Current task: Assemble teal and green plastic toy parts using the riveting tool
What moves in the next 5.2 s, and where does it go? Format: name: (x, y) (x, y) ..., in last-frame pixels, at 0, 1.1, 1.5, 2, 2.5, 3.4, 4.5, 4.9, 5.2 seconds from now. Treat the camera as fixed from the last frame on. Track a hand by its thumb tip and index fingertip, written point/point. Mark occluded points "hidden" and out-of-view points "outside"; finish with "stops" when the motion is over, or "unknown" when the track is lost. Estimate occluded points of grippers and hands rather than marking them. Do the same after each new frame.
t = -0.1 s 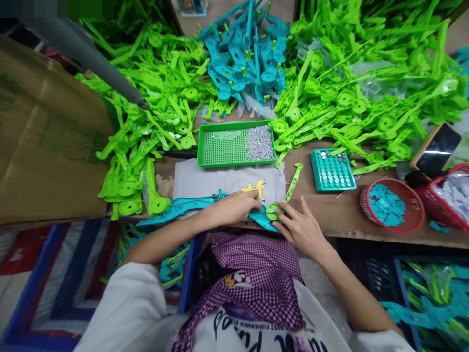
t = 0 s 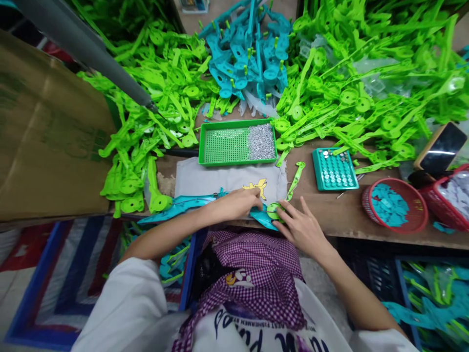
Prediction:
left hand: (250, 208)/(261, 213) (252, 200)/(257, 207) (253, 201)/(256, 207) (208, 210)/(215, 202) (220, 225)/(210, 217) (256, 203)/(255, 206) (248, 205)/(254, 211) (257, 207)/(255, 210) (254, 209)/(254, 211)
right hand: (275, 224)/(273, 211) (280, 223)/(265, 212) (280, 224)/(265, 212) (276, 220)/(265, 212) (274, 220)/(266, 211) (275, 220)/(264, 211) (280, 221)/(263, 210) (279, 221)/(263, 210) (282, 221)/(268, 207)

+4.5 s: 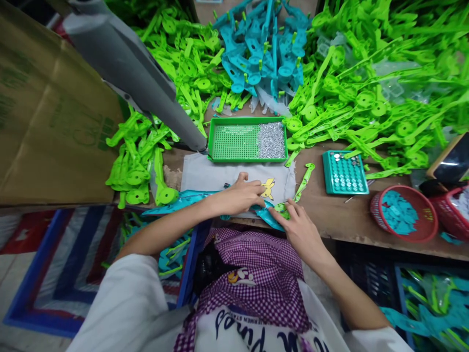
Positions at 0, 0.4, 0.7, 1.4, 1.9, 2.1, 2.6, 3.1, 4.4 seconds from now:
left hand: (256, 203)/(262, 209) (266, 206)/(263, 209) (262, 207)/(262, 209) (294, 196)/(301, 190) (298, 200)/(305, 184) stops
right hand: (288, 221)/(271, 209) (287, 221)/(270, 209) (291, 222)/(277, 206) (320, 197)/(315, 187) (312, 190)/(306, 184) stops

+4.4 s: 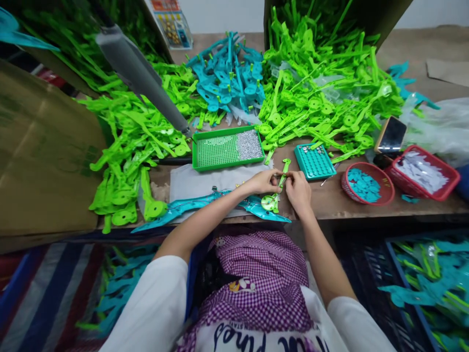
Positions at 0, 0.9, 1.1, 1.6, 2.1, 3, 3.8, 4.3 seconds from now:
clear plastic blade insert: (245, 116) (245, 116) (245, 116) (245, 116) (245, 116) (245, 116) (235, 110) (294, 170)
right hand: (290, 178)/(285, 176) (279, 199)/(276, 197) (277, 196)/(275, 194) (275, 196)/(279, 195) (282, 197)/(282, 196) (283, 176)/(278, 170) (245, 112)/(247, 114) (291, 180)/(291, 180)

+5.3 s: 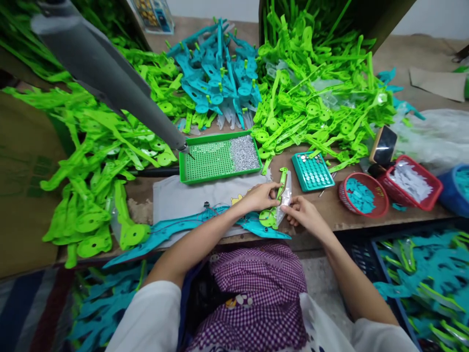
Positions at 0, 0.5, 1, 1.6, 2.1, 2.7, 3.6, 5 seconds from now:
green toy arm cover half: hidden hidden hidden hidden hidden hidden (335, 134) (281, 202)
right hand: (281, 207)/(286, 204) (284, 190)/(287, 175) (283, 189)/(285, 177) (286, 183)/(281, 173) (287, 181)/(280, 174) (299, 143)/(294, 140) (341, 121)/(335, 113) (282, 179)/(286, 178)

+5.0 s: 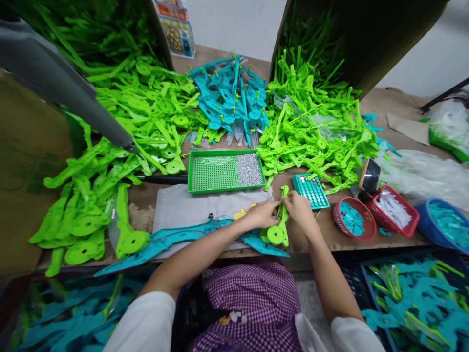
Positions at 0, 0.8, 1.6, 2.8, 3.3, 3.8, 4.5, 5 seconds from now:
left hand: (278, 223)/(283, 207) (281, 226)/(284, 214) (282, 235)/(278, 214) (272, 229)/(268, 229) (274, 230)/(269, 229) (272, 230)/(270, 228) (277, 234)/(269, 230) (277, 234)/(270, 228)
right hand: (284, 197)/(286, 196) (285, 194)/(285, 185) (288, 199)/(285, 187) (292, 198)/(284, 188) (292, 199)/(284, 188) (292, 200)/(284, 188) (276, 239)/(289, 250) (273, 242)/(290, 259)

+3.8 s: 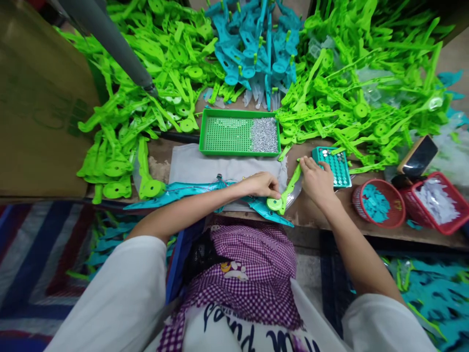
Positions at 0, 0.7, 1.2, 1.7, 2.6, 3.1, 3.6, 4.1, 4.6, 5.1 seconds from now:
gray electric screwdriver: (103, 34) (103, 34) (103, 34) (103, 34) (103, 34) (103, 34) (231, 59) (247, 69) (248, 70) (251, 67)
green toy arm cover half: (288, 189) (289, 187) (289, 188) (288, 188) (288, 188) (284, 196) (279, 205) stops
left hand: (279, 199)/(277, 197) (283, 203)/(276, 199) (283, 203)/(277, 197) (283, 203)/(276, 198) (283, 202)/(294, 186) unknown
right hand: (306, 172)/(301, 159) (281, 207)/(293, 220) (277, 210)/(293, 228) (278, 208)/(292, 223) (317, 171)/(302, 155) (216, 111)/(241, 68) (198, 60)/(210, 79) (228, 61)/(228, 80) (229, 62)/(229, 81) (232, 63)/(229, 80)

